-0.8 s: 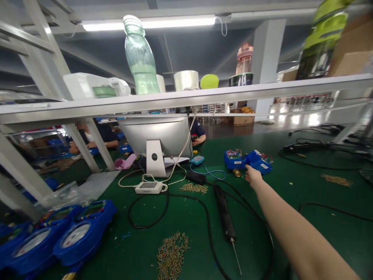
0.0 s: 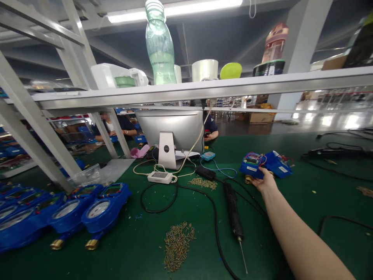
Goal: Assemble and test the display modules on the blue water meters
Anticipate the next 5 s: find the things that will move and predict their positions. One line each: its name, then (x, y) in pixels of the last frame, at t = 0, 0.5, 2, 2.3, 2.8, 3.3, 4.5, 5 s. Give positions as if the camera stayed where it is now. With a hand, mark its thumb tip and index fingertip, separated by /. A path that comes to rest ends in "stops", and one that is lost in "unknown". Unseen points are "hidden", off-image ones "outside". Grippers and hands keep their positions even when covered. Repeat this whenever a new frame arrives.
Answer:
blue water meter body: (252, 167) (286, 202) outside outside outside outside outside outside
right hand: (259, 168)/(256, 170) (300, 204)/(293, 205) outside outside outside outside outside outside

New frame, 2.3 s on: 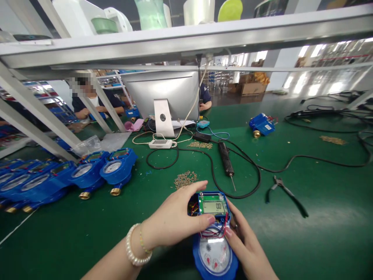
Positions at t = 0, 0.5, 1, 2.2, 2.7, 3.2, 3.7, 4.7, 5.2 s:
blue water meter body: (213, 240) (216, 235) (212, 233) (216, 216) (211, 219) (212, 218) (227, 225) (205, 246) (205, 246)
blue display module with green circuit board: (212, 205) (203, 200) (176, 245) (192, 268) (191, 264) (189, 249) (171, 218) (199, 193) (192, 187)
left hand: (210, 216)/(206, 182) (194, 218)/(207, 191) (174, 246)/(157, 218) (192, 268)/(174, 241) (182, 262)/(179, 243) (187, 250)/(175, 229) (177, 227)/(156, 200) (194, 195)/(191, 170) (191, 188)/(180, 166)
right hand: (226, 222)/(224, 200) (227, 226)/(226, 200) (227, 229)/(223, 207) (223, 239)/(230, 211) (221, 232)/(222, 214) (225, 231)/(225, 214) (235, 220)/(237, 207) (214, 209)/(214, 214) (212, 202)/(211, 202)

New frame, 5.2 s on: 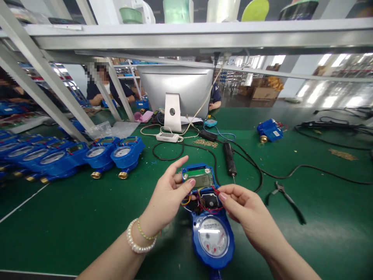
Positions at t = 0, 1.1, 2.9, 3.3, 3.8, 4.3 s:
blue display module with green circuit board: (198, 178) (212, 182) (186, 181) (186, 182) (183, 182) (183, 185)
left hand: (198, 179)/(188, 158) (208, 172)/(212, 165) (197, 188)/(194, 182) (191, 182)/(189, 180) (189, 181)/(189, 190) (190, 186)/(189, 191)
right hand: (216, 194)/(214, 195) (241, 191)/(234, 176) (240, 184)/(219, 178) (215, 187)/(218, 194) (218, 180)/(215, 187) (213, 210)/(206, 212)

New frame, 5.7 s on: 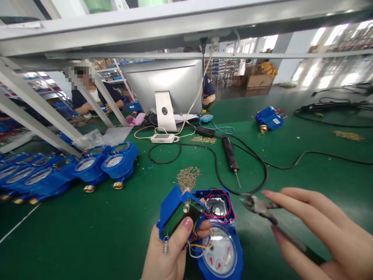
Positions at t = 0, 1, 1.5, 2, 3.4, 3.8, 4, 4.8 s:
blue display module with green circuit board: (181, 213) (174, 223) (173, 225) (180, 217) (189, 211) stops
cutting pliers with dark handles: (274, 219) (234, 227) (235, 228) (237, 225) (244, 225) stops
left hand: (197, 215)/(191, 196) (195, 219)/(185, 200) (196, 224)/(187, 204) (201, 216)/(197, 210) (205, 212)/(202, 207) (208, 213)/(202, 204) (210, 213)/(204, 206) (208, 213)/(203, 210)
right hand: (273, 225)/(260, 196) (246, 233)/(232, 205) (245, 234)/(230, 206) (247, 232)/(232, 209) (253, 233)/(239, 206) (251, 231)/(238, 203) (251, 232)/(239, 205) (248, 231)/(237, 210)

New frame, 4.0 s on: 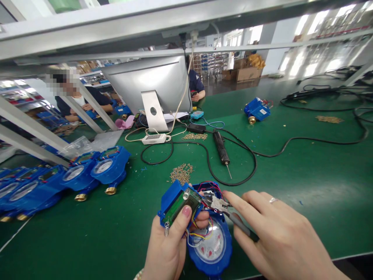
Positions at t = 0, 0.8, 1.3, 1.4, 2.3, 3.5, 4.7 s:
blue display module with green circuit board: (178, 205) (179, 205) (179, 203) (180, 203) (175, 193) (170, 214) (168, 218)
cutting pliers with dark handles: (230, 212) (230, 215) (229, 213) (230, 214) (283, 214) (235, 224) (234, 220)
left hand: (195, 205)/(192, 199) (194, 206)/(191, 203) (192, 204)/(194, 203) (192, 203)/(195, 203) (186, 200)/(190, 185) (192, 217)/(185, 197) (193, 214)/(184, 197)
right hand: (236, 218)/(224, 195) (234, 218)/(223, 200) (234, 217)/(221, 199) (233, 219)/(218, 205) (288, 211)/(275, 199) (239, 229)/(227, 197) (236, 227)/(225, 194)

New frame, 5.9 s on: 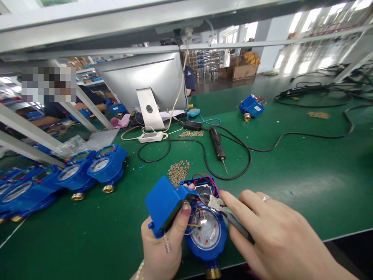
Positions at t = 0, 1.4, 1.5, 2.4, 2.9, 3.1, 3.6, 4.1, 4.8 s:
blue display module with green circuit board: (168, 204) (178, 197) (176, 196) (173, 193) (167, 187) (165, 189) (165, 188) (166, 186) (168, 187)
cutting pliers with dark handles: (228, 213) (231, 200) (246, 191) (255, 180) (259, 178) stops
left hand: (187, 207)/(181, 192) (189, 197)/(185, 183) (187, 195)/(183, 183) (183, 191)/(179, 179) (180, 192)/(181, 175) (177, 194)/(179, 178) (178, 197)/(180, 180) (178, 194)/(183, 179) (180, 194)/(185, 183)
right hand: (235, 217)/(220, 194) (234, 204)/(222, 187) (240, 197)/(232, 179) (253, 185)/(255, 176) (221, 180)/(210, 176) (202, 187)/(195, 191) (199, 205)/(203, 210) (201, 194)/(206, 200) (201, 206)/(204, 210)

